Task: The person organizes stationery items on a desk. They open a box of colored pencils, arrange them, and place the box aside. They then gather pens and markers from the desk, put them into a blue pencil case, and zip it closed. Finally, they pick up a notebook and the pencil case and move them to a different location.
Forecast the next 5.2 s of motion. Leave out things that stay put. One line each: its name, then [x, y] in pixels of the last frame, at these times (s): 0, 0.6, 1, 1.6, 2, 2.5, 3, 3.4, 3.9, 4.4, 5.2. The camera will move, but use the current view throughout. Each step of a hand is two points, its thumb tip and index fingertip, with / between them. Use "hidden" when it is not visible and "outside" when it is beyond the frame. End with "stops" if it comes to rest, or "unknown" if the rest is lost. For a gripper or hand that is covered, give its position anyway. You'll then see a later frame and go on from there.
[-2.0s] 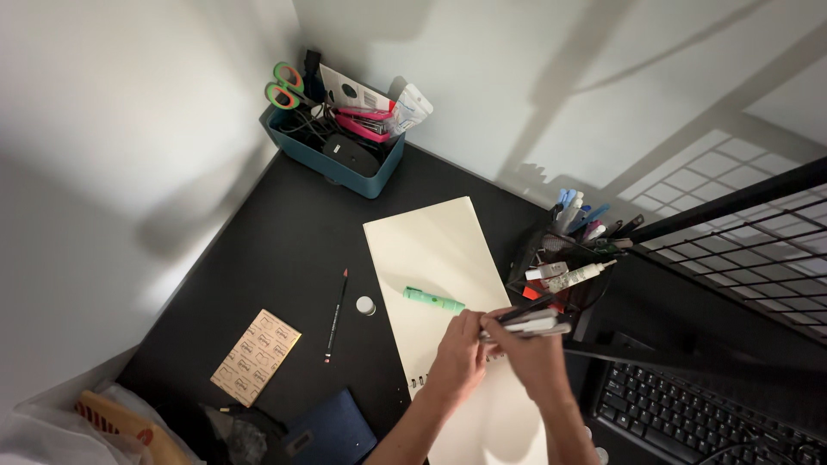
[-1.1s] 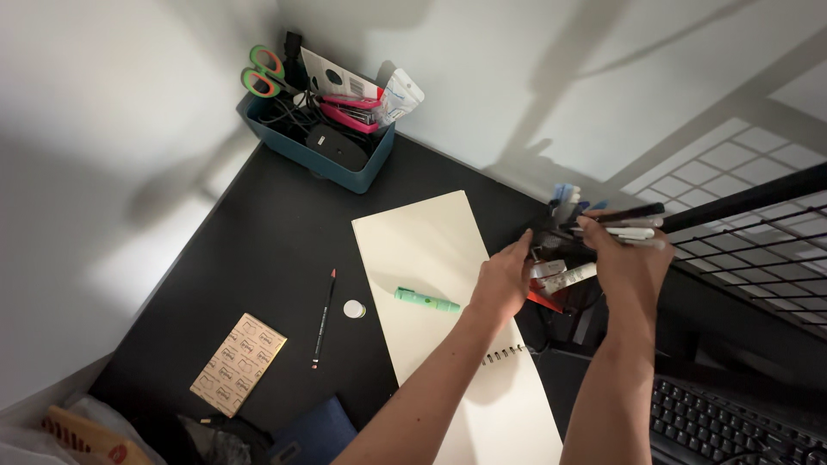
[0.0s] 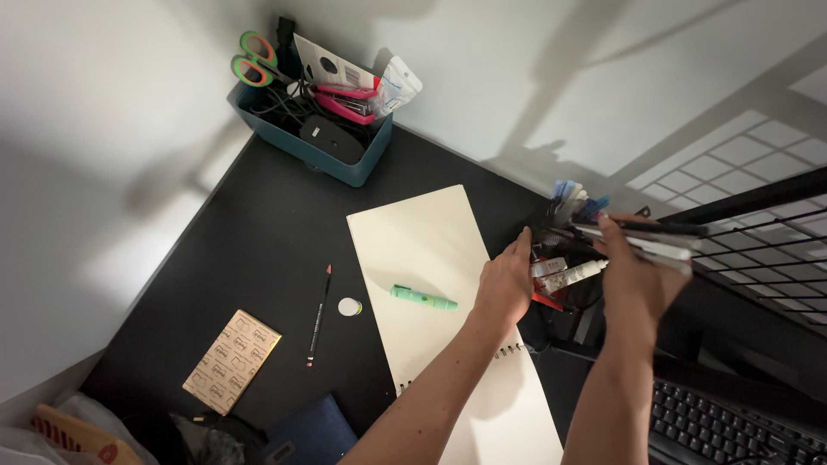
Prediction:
bunch of black and white pens: [640, 242] [596, 213] [583, 208] [585, 215] [581, 211] [556, 229] stops
green highlighter: [425, 298] [425, 298] [425, 298] [425, 298] [425, 298] [425, 298] [409, 369] [397, 416] outside outside outside
black pencil: [319, 315] [319, 315] [319, 315] [319, 315] [319, 315] [319, 315] [319, 315] [319, 315] [300, 318] [405, 370] outside
left hand: [524, 267]/[523, 227] [521, 267]/[523, 226] [527, 266]/[527, 225] [589, 185]/[603, 173] [591, 211]/[602, 193] [597, 219]/[594, 167] [454, 339]/[458, 316] [326, 388]/[325, 375] [297, 342]/[291, 347] [392, 459]/[385, 445] outside
right hand: [603, 222]/[623, 223] [563, 223]/[575, 214] [554, 220]/[570, 218] [616, 199]/[620, 184] [573, 222]/[608, 193] [416, 317]/[422, 282] [444, 321]/[443, 320] [410, 363]/[413, 344] [380, 401]/[379, 377] [386, 396]/[392, 404] outside

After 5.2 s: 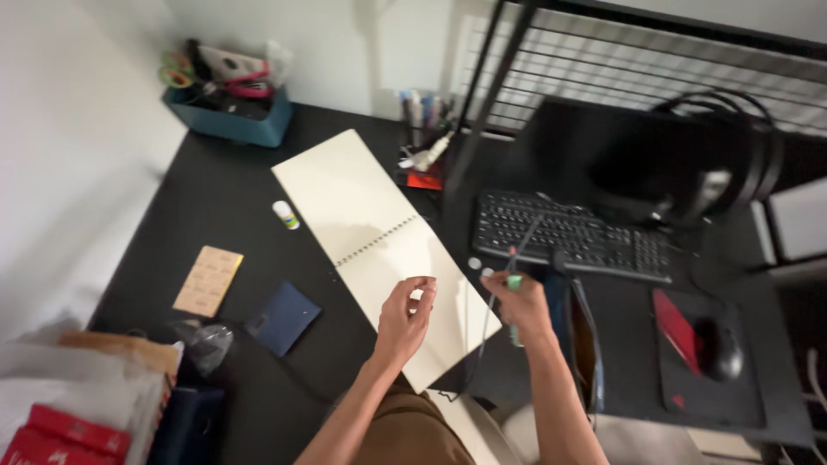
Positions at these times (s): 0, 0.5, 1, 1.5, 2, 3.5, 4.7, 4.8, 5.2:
green highlighter: [514, 305] [628, 338] [613, 354] [676, 417] [577, 391] [388, 311] [362, 287] [355, 291] [320, 288]
black pencil: [505, 278] [627, 313] [594, 325] [628, 347] [532, 316] [403, 279] [375, 266] [369, 262] hidden
blue zippered pencil case: [575, 336] [575, 336] [573, 345] [593, 374] [490, 367] [358, 320] [359, 297] [356, 296] [349, 297]
left hand: [435, 287]/[432, 284] [514, 332]/[508, 320] [564, 366]/[549, 347] [556, 371]/[522, 350] [442, 375]/[454, 359] [322, 320]/[321, 304] [323, 308]/[321, 284] stops
right hand: [486, 281]/[489, 284] [596, 329]/[623, 335] [596, 355]/[598, 345] [622, 377]/[618, 373] [529, 355]/[533, 345] [398, 309]/[399, 300] [375, 289]/[370, 282] [366, 291]/[364, 278] [340, 294]/[333, 262]

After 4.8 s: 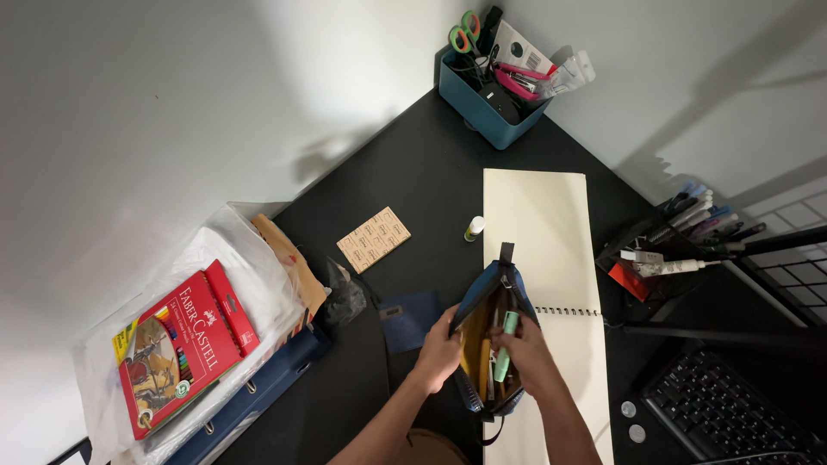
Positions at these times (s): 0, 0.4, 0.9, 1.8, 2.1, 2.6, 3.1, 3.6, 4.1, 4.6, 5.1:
green highlighter: [505, 346] [492, 335] hidden hidden hidden hidden hidden hidden hidden hidden hidden
glue stick with white cap: [474, 229] [474, 229] [474, 229] [494, 309] [481, 314] [461, 323] [472, 310] hidden hidden hidden hidden
blue zippered pencil case: [492, 341] [492, 343] [484, 339] [481, 335] [471, 332] [473, 329] [477, 329] [474, 344] [472, 338] stops
left hand: [459, 331]/[464, 305] [463, 336]/[463, 306] [453, 339]/[451, 307] [453, 352]/[454, 318] [454, 356]/[454, 323] [455, 358]/[453, 321] [460, 362]/[461, 330] [445, 269]/[444, 265] [476, 244]/[470, 248] [474, 242]/[467, 245] [481, 293]/[467, 299]
right hand: [500, 339]/[500, 321] [483, 332]/[493, 296] [485, 251]/[491, 229] [492, 302]/[496, 296] [482, 320]/[485, 297] [483, 328]/[486, 313] [507, 325]/[505, 291] [473, 287]/[484, 265] [474, 261]/[474, 258] [471, 337]/[474, 339] [481, 348]/[482, 351]

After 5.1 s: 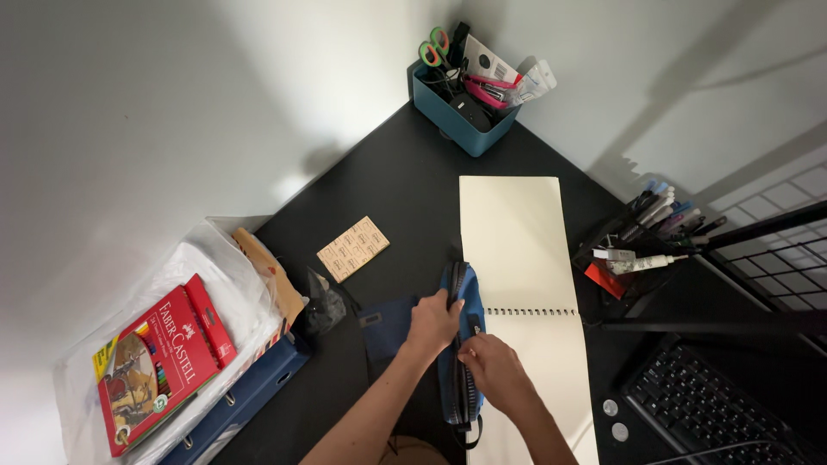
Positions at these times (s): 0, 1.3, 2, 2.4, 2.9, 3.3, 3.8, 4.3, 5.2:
blue zippered pencil case: [461, 344] [412, 280] [397, 261] stops
pink spiral sketchbook: [521, 311] [521, 311] [521, 311] [508, 311] [497, 295] [510, 361] [493, 375] [504, 376] [524, 355]
left hand: [463, 300]/[450, 307] [411, 265]/[401, 262] [442, 252]/[431, 227] [467, 255]/[447, 250] [443, 248]/[449, 242] [437, 293]/[455, 294] [471, 368]/[444, 333] [462, 340]/[442, 331] [476, 341]/[460, 324]
right hand: [463, 356]/[465, 359] [416, 306]/[413, 304] [531, 281]/[547, 265] [554, 295]/[570, 279] [553, 279]/[550, 274] [578, 288]/[559, 286] [507, 364]/[556, 331] [518, 364]/[575, 347] [562, 318]/[564, 316]

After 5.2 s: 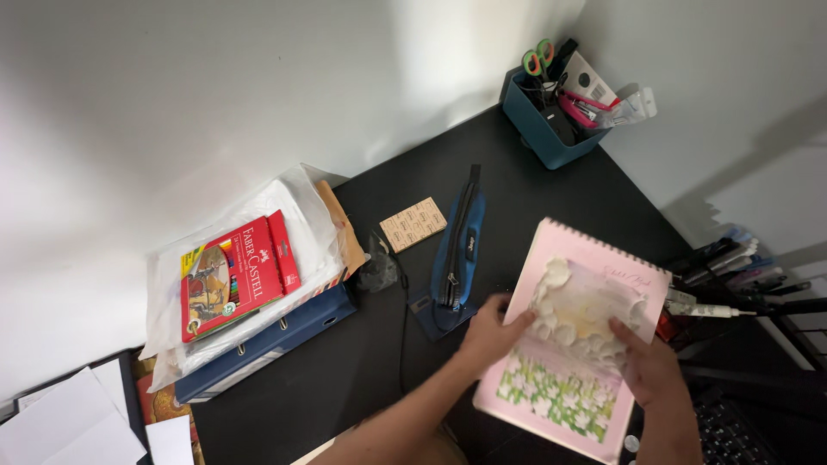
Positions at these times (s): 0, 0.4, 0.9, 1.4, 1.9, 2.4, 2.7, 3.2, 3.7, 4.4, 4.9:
blue zippered pencil case: [460, 249] [460, 249] [460, 249] [460, 249] [460, 249] [459, 231] [464, 233] [297, 239] [220, 260] [200, 263] [200, 263]
pink spiral sketchbook: [574, 340] [528, 328] [426, 302] [224, 297] [223, 287] [182, 293] stops
crumpled clear plastic wrapper: [377, 265] [377, 265] [377, 265] [377, 265] [377, 265] [377, 265] [377, 265] hidden hidden [402, 234] [304, 282]
left hand: [533, 314]/[516, 299] [483, 295]/[484, 291] [347, 286]/[356, 289] [160, 292]/[121, 281] [197, 302]/[157, 283] [252, 280]/[210, 246] [307, 276]/[280, 242] [182, 257]/[160, 242] [237, 262]/[220, 242] [284, 275]/[272, 250] [298, 274]/[303, 251]
right hand: [611, 321]/[610, 323] [584, 315]/[568, 309] [484, 291]/[474, 281] [284, 298]/[282, 288] [337, 299]/[342, 297] [430, 261]/[482, 246] [446, 262]/[480, 235] [339, 247]/[333, 228] [265, 242]/[271, 207] [405, 239]/[406, 230] [360, 268]/[365, 247]

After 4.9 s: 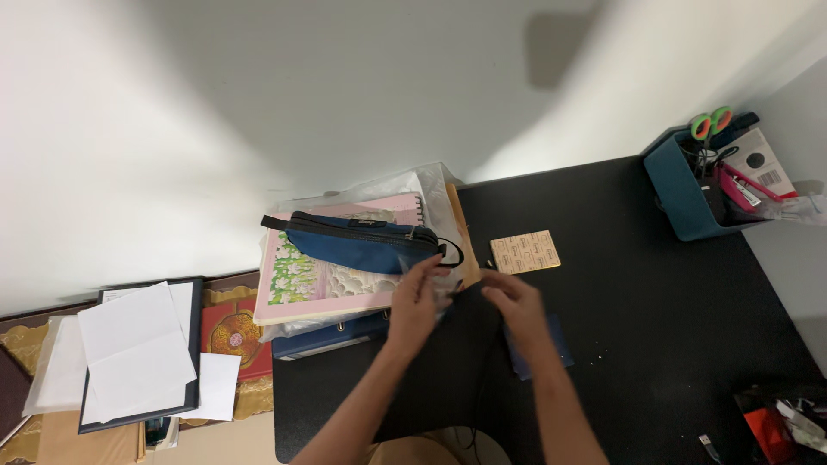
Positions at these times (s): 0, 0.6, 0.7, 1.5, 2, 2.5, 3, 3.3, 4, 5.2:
crumpled clear plastic wrapper: [439, 291] [426, 297] [403, 295] hidden hidden hidden [308, 270] [337, 266] [382, 276] hidden
navy blue wallet: [536, 349] [540, 329] [541, 311] [331, 278] [305, 286] stops
tan patterned sticky note pad: [525, 252] [525, 252] [525, 252] [525, 252] [523, 255] [530, 236] [421, 192] [396, 201] [389, 198] [389, 198]
left hand: [430, 280]/[439, 258] [414, 286]/[418, 260] [396, 287]/[410, 269] [336, 273]/[327, 281] [384, 260]/[374, 295] [362, 253]/[355, 224] [315, 258]/[307, 246] [325, 275]/[324, 238] [361, 277]/[368, 258] [296, 248]/[289, 270]
right hand: [484, 293]/[487, 272] [528, 323]/[559, 312] [534, 301]/[555, 293] [341, 286]/[374, 269] [511, 265]/[570, 251] [550, 232]/[557, 236] [436, 197]/[456, 174] [413, 207]/[428, 182] [372, 280]/[368, 262] [465, 246]/[469, 249]

